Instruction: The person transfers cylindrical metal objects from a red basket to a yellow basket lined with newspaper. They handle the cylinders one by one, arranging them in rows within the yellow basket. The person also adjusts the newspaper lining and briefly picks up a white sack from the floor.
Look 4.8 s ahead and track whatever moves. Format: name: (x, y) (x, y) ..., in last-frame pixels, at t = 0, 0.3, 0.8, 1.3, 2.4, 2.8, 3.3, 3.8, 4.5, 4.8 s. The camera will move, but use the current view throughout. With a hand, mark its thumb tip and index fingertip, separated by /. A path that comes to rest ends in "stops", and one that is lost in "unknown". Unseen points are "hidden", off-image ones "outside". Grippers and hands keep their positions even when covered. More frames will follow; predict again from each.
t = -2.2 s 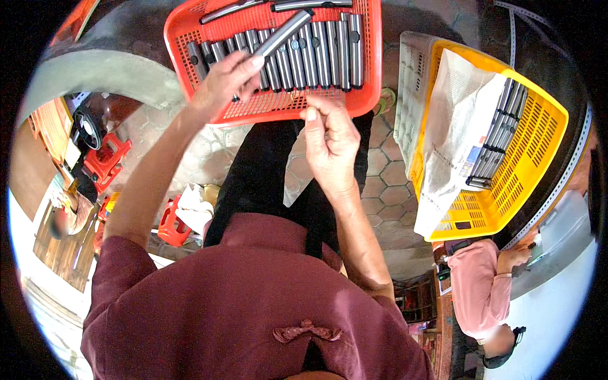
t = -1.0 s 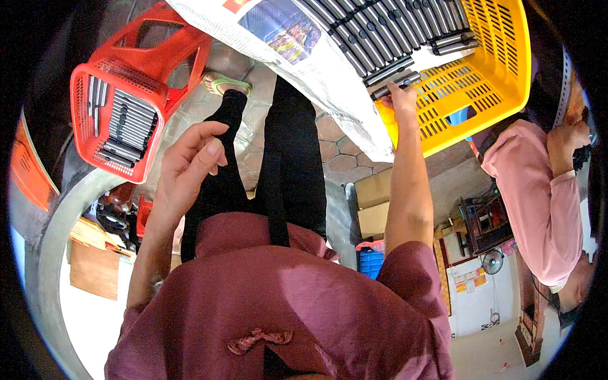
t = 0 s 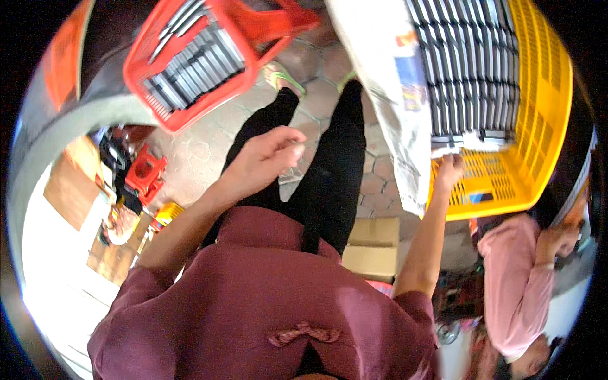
metal cylinder with black ends: (192, 20) (192, 20) (190, 23) (195, 25) (348, 148) (451, 158) (436, 152) stops
left hand: (297, 151)/(303, 144) (245, 143)/(248, 137) (212, 154)/(216, 147) (186, 146)/(197, 139) (302, 182)/(315, 160) (333, 170)/(334, 152) (340, 165)/(340, 150) (326, 160)/(325, 146) (317, 158)/(317, 144) (314, 153)/(314, 140)
right hand: (450, 153)/(449, 152) (495, 146)/(500, 142) (201, 23)/(197, 18) (196, 24)/(195, 21) (323, 157)/(351, 128) (457, 150)/(459, 154) (442, 146)/(439, 152) (439, 147)/(441, 151) (438, 152)/(444, 156) (442, 152)/(445, 155)

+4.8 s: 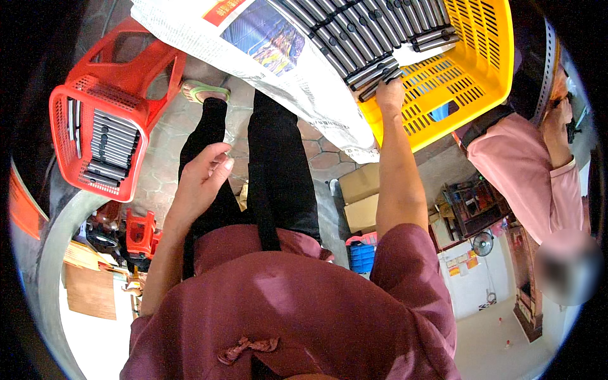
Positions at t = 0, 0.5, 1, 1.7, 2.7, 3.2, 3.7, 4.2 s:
metal cylinder with black ends: (101, 180) (101, 180) (101, 180) (101, 180) (110, 154) (108, 166) (98, 213) (171, 205)
left hand: (230, 163)/(228, 148) (234, 163)/(231, 149) (225, 159)/(223, 146) (151, 200)/(150, 199) (121, 152)/(122, 150) (114, 154)/(120, 154) (130, 197)/(121, 187) (176, 200)/(155, 177)
right hand: (383, 81)/(389, 83) (384, 83)/(381, 90) (386, 82)/(380, 93) (398, 66)/(404, 73) (299, 143)/(309, 136) (249, 185)/(255, 176) (116, 215)/(121, 194) (190, 157)/(204, 142)

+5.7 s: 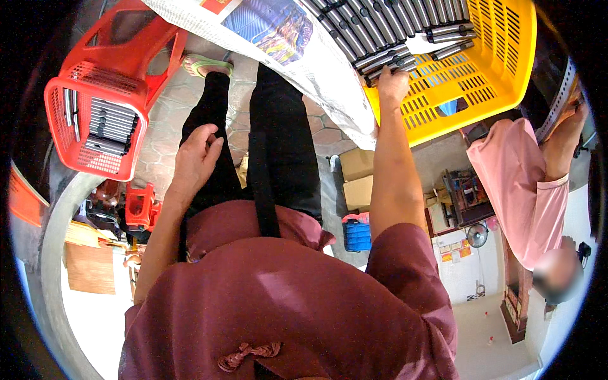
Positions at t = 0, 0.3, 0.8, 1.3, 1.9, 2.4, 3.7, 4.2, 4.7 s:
left hand: (219, 141)/(214, 128) (221, 143)/(216, 130) (224, 144)/(219, 132) (169, 163)/(167, 159) (162, 171)/(162, 166) (165, 184)/(162, 177) (164, 193)/(165, 189) (114, 184)/(116, 173) (161, 201)/(161, 194)
right hand: (385, 67)/(393, 74) (386, 69)/(389, 76) (381, 74)/(381, 86) (371, 18)/(402, 10) (334, 74)/(369, 56) (342, 68)/(362, 51) (305, 103)/(313, 120) (304, 170)/(303, 176) (260, 131)/(271, 125)

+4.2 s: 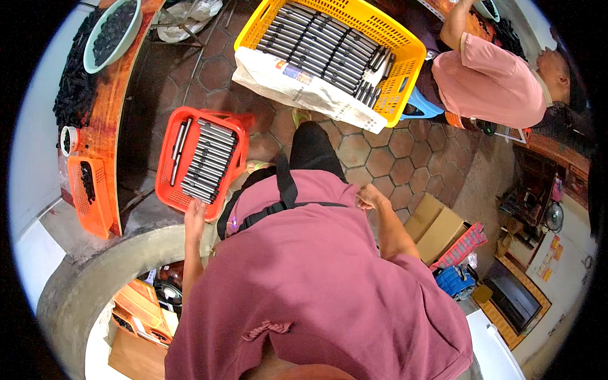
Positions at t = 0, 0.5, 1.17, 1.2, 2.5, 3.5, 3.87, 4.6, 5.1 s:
metal cylinder with black ends: (218, 128) (218, 128) (210, 127) (211, 127) (386, 70) (385, 69) (386, 70) stops
left hand: (203, 204)/(204, 201) (240, 240)/(240, 238) (271, 259)/(269, 254) (270, 259)/(268, 255) (256, 207)/(254, 205) (259, 208)/(258, 208) (262, 206)/(261, 206) (263, 212)/(263, 212) (263, 204)/(263, 206)
right hand: (357, 192)/(359, 199) (309, 126)/(314, 126) (224, 141)/(226, 125) (223, 142)/(226, 125) (378, 77)/(389, 80) (379, 78)/(392, 71) (384, 72)/(393, 66) (380, 77)/(389, 71) (386, 78)/(394, 69)

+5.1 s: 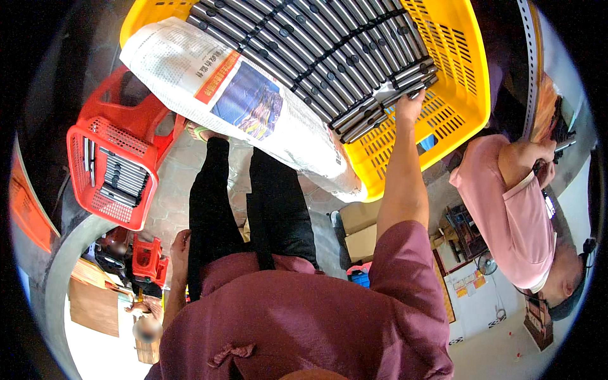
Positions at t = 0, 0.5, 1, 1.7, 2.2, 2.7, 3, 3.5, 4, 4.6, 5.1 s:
newspaper sheet: hidden hidden hidden (234, 265) (234, 265) (234, 265) (234, 265) (235, 266) (242, 292) (232, 307) (220, 323)
left hand: (189, 236)/(189, 231) (186, 235)/(185, 229) (165, 246)/(167, 243) (236, 258)/(228, 247) (257, 289)/(245, 278) (265, 252)/(267, 244) (248, 267)/(252, 261) (239, 264)/(243, 260) (232, 297)/(232, 295) (219, 318)/(232, 315) (222, 327)/(224, 322)
right hand: (405, 93)/(424, 87) (382, 93)/(392, 85) (213, 173)/(213, 157) (283, 146)/(292, 136) (223, 142)/(228, 130) (157, 217)/(159, 211) (142, 230)/(141, 227) (162, 263)/(160, 256) (195, 287)/(193, 284) (229, 317)/(227, 314) (228, 306)/(230, 302)

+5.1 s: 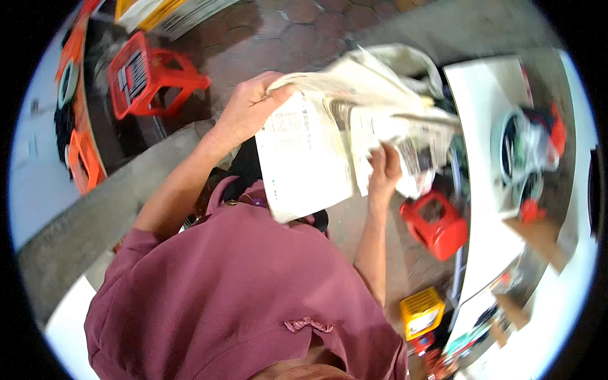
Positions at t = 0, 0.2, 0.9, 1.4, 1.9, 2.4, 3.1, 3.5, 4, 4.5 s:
newspaper sheet: (328, 133) (264, 88) (178, 44) (139, 2) outside outside outside outside outside outside
left hand: (290, 91)/(296, 85) (224, 57)/(236, 55) (112, 63)/(123, 63) (92, 46)/(101, 45) (96, 8)/(101, 6) (129, 0)/(129, 2) (143, 5)/(146, 7) (137, 7)/(135, 7) (149, 9)/(148, 12) outside
right hand: (379, 151)/(379, 144) (356, 154)/(378, 151) (286, 8)/(286, 2) outside outside outside outside outside outside outside

